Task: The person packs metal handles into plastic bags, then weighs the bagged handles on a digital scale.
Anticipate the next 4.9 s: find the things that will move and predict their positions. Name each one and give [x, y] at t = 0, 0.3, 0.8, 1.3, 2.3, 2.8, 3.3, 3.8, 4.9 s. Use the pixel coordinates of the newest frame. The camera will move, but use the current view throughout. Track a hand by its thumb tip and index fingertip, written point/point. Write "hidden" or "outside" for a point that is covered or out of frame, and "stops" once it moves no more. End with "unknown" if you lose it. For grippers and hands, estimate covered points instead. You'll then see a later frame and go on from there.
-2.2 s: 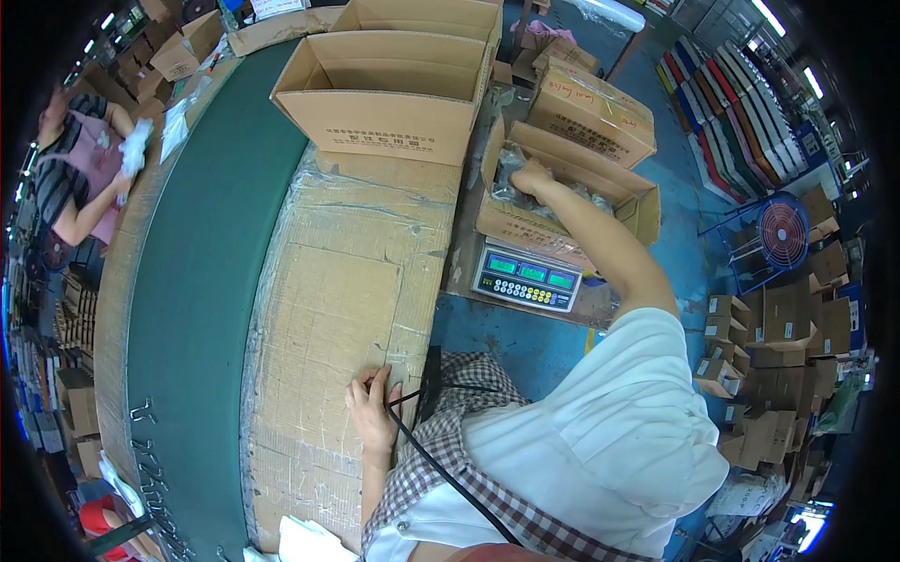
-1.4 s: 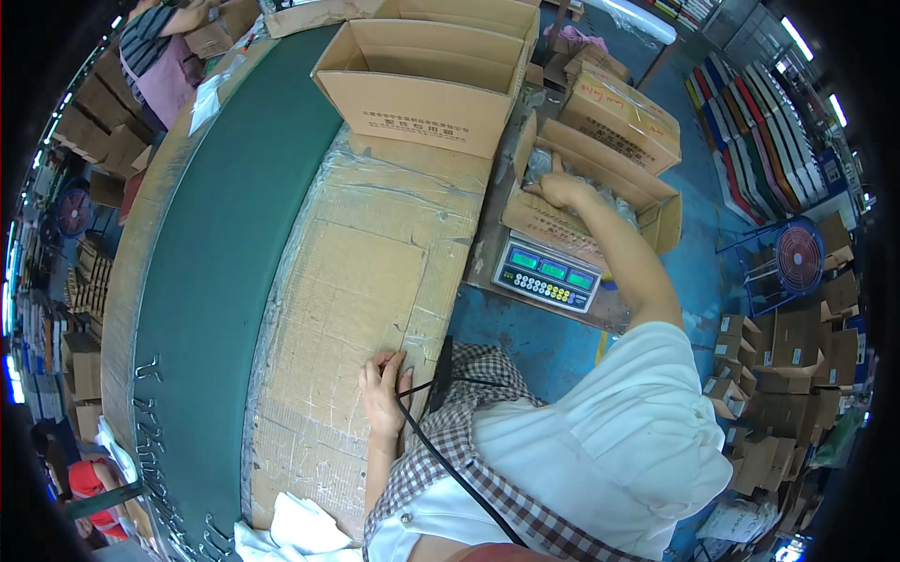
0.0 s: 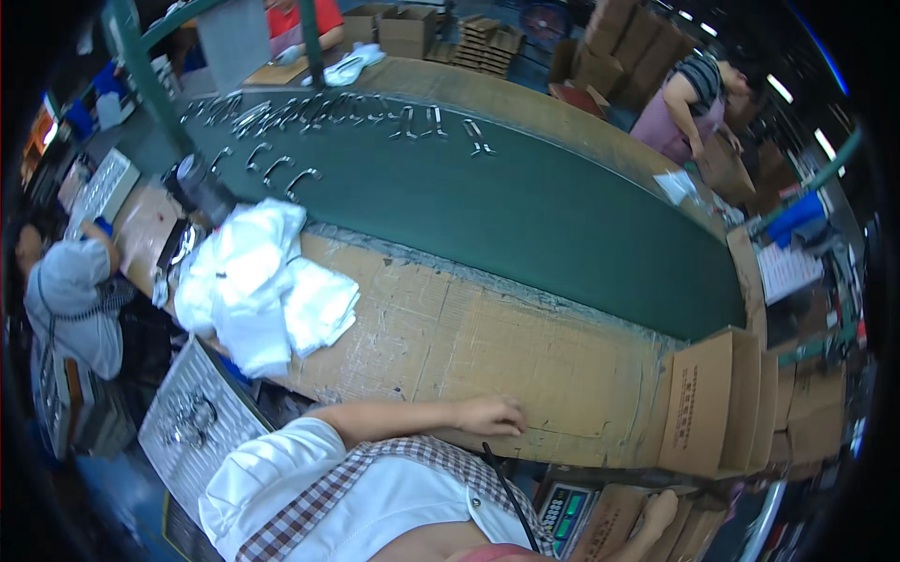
chrome metal handle: [436, 121] [436, 121] [436, 121] [436, 121] [436, 121] [480, 124] [481, 156] [360, 242] [357, 314]
clear plastic bag: hidden hidden hidden hidden [280, 342] [290, 324] [300, 295] [269, 271] [323, 283]
left hand: [517, 436]/[525, 433] [388, 455]/[550, 412] outside [175, 545]/[150, 506] [292, 338]/[286, 335] [294, 342]/[292, 336] [314, 323]/[305, 318] [310, 277]/[309, 279] [382, 338]/[379, 326]
right hand: [667, 514]/[672, 507] [604, 422]/[603, 409] [469, 388]/[463, 380] [434, 387]/[432, 380] [384, 355]/[386, 354] [490, 154]/[486, 143] [495, 158]/[489, 151] [416, 267]/[407, 280] [419, 311]/[390, 341]

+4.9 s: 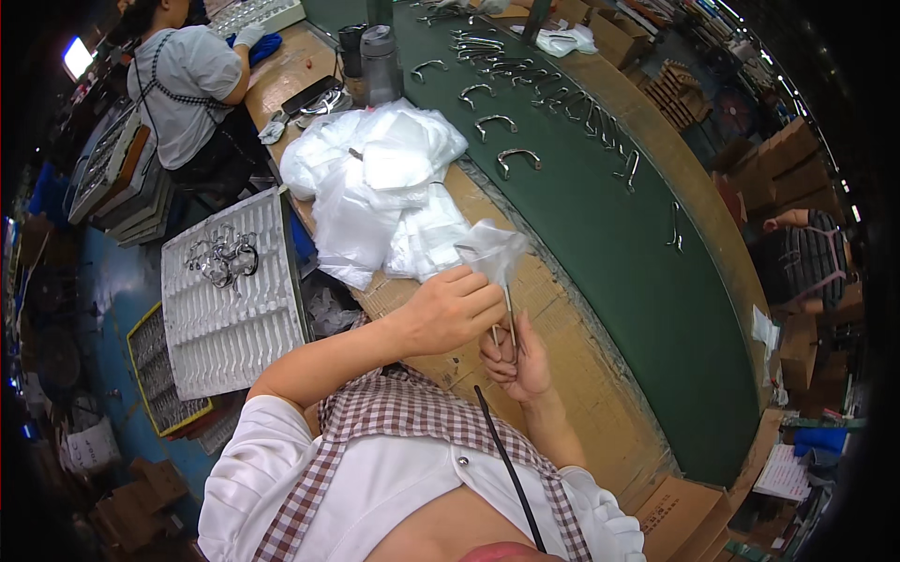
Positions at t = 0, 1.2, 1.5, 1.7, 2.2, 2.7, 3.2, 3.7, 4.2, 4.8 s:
chrome metal handle: [508, 309] [553, 301] [535, 296] stops
chrome metal handle: [675, 226] [675, 226] [675, 226] [683, 236] [639, 246] [523, 271] [484, 295] [556, 293] stops
chrome metal handle: [630, 169] [630, 169] [630, 169] [630, 169] [630, 169] [630, 169] [630, 169] [630, 169] [662, 212] [534, 255]
clear plastic bag: [492, 256] [550, 298] [542, 293] stops
clear plastic bag: hidden hidden [367, 230] [366, 234] [406, 219] [430, 206] [476, 278] [563, 291] [554, 305] [554, 305]
clear plastic bag: hidden hidden hidden hidden hidden hidden hidden [352, 229] [359, 239] [419, 206]
left hand: [482, 319]/[488, 308] [372, 274]/[383, 254] [340, 257]/[351, 244] [347, 268]/[354, 260] [396, 256]/[395, 251] [437, 232]/[438, 233] [491, 371]/[494, 363] [340, 258]/[349, 240] [369, 269]/[370, 261] [447, 226]/[450, 225]
right hand: [524, 309]/[480, 320] [520, 318]/[541, 320] [616, 248]/[630, 249] [670, 238]/[684, 243] [625, 257]/[634, 252] [534, 292]/[516, 301] [496, 301]/[478, 305] [547, 304]/[562, 313] [662, 225]/[660, 207] [555, 259]/[527, 268]

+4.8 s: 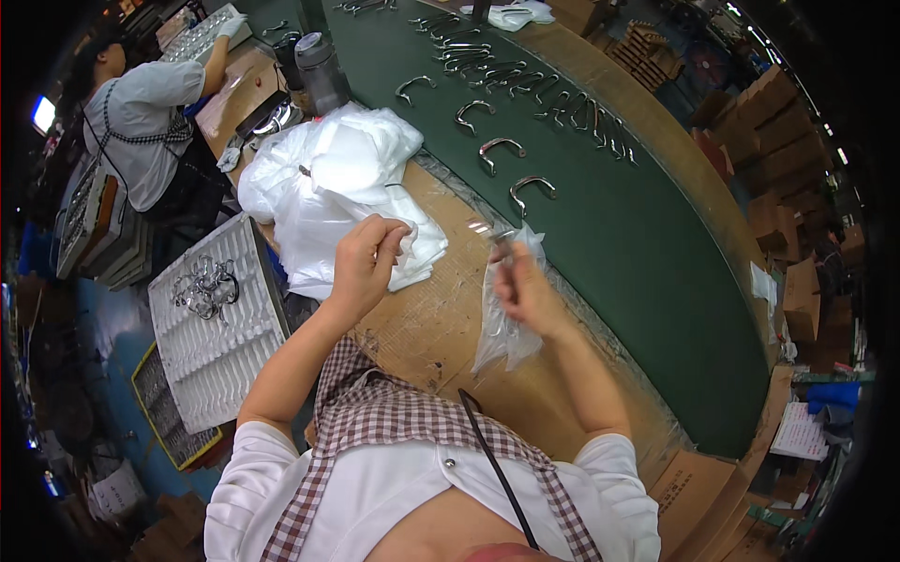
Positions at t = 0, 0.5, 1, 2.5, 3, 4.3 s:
chrome metal handle: [499, 250] [440, 296] [545, 278] hidden hidden hidden
chrome metal handle: hidden hidden hidden [646, 302] [548, 282] [549, 287]
clear plastic bag: [368, 219] [437, 258] [539, 276] hidden hidden hidden
clear plastic bag: hidden hidden [318, 243] [332, 249] [358, 232] [547, 282]
left hand: [401, 234]/[404, 233] [466, 385]/[467, 377] [315, 277]/[321, 256] [340, 269]/[337, 264] [391, 253]/[392, 250] [311, 275]/[318, 261]
right hand: [523, 251]/[496, 262] [459, 295]/[438, 316] [538, 283]/[558, 295] [647, 306]/[647, 292] [561, 322]/[560, 303] [529, 310]/[547, 321]

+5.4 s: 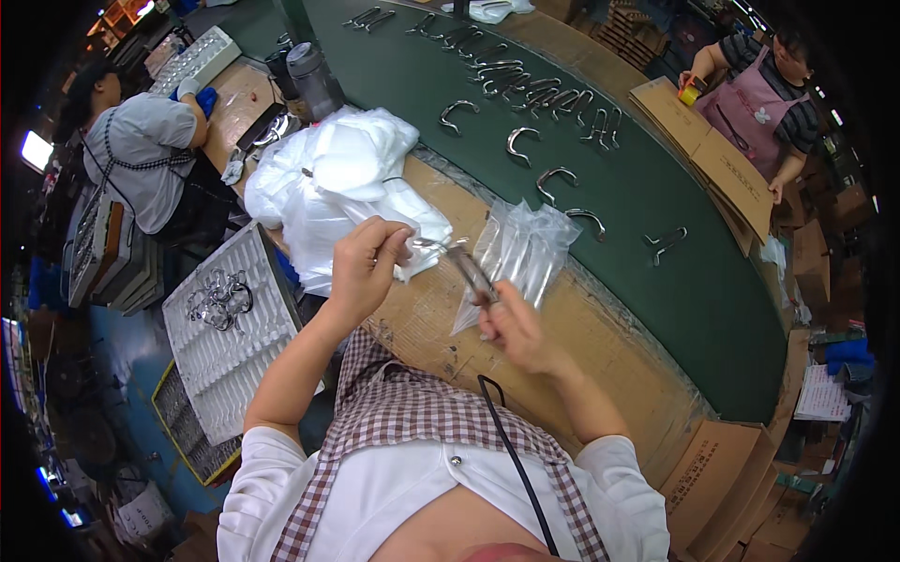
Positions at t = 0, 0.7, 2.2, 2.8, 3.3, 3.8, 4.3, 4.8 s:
chrome metal handle: [471, 274] [550, 279] hidden hidden hidden hidden hidden hidden
chrome metal handle: [667, 243] [667, 243] [447, 289] [570, 303] hidden hidden hidden hidden
chrome metal handle: hidden hidden hidden hidden [643, 160] [652, 227] [670, 285] [561, 279]
chrome metal handle: hidden hidden hidden hidden [626, 161] [664, 214] [686, 298] [686, 298]
clear plastic bag: [382, 225] [546, 280] hidden hidden hidden hidden hidden hidden
clear plastic bag: hidden hidden [404, 256] [560, 310] hidden hidden hidden hidden
clear plastic bag: hidden hidden hidden [325, 244] [331, 256] [338, 249] [355, 238] [360, 213]
left hand: [402, 236]/[405, 237] [382, 306]/[388, 289] [468, 332]/[474, 325] [323, 273]/[329, 256] [321, 283]/[330, 273] [337, 264]/[334, 260] [366, 258]/[361, 255] [390, 236]/[397, 234]
right hand: [495, 304]/[485, 299] [535, 295]/[549, 294] [472, 305]/[459, 307] [566, 314]/[568, 318] [642, 169]/[637, 152] [656, 252]/[663, 241] [670, 312]/[675, 315] [579, 291]/[567, 279]

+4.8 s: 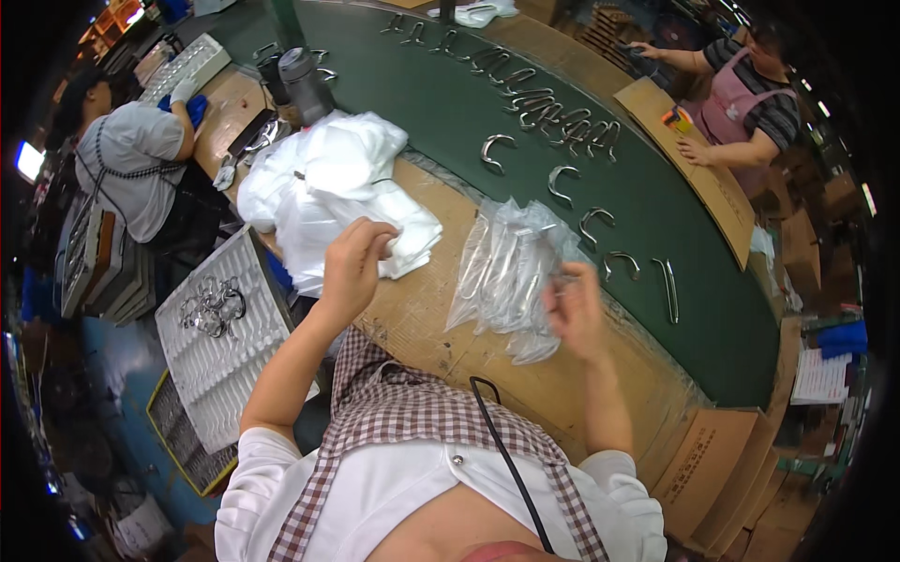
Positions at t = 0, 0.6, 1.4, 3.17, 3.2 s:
chrome metal handle: [551, 274] [453, 299] hidden hidden hidden
clear plastic bag: [354, 215] [428, 263] hidden hidden hidden
left hand: [383, 237]/[391, 234] [476, 380]/[485, 368] [342, 274]/[335, 271] [325, 274]/[325, 270] [327, 277]/[328, 271]
right hand: [569, 285]/[557, 274] [460, 297]/[440, 306] [676, 310]/[681, 311] [629, 202]/[635, 197] [633, 193]/[638, 186]

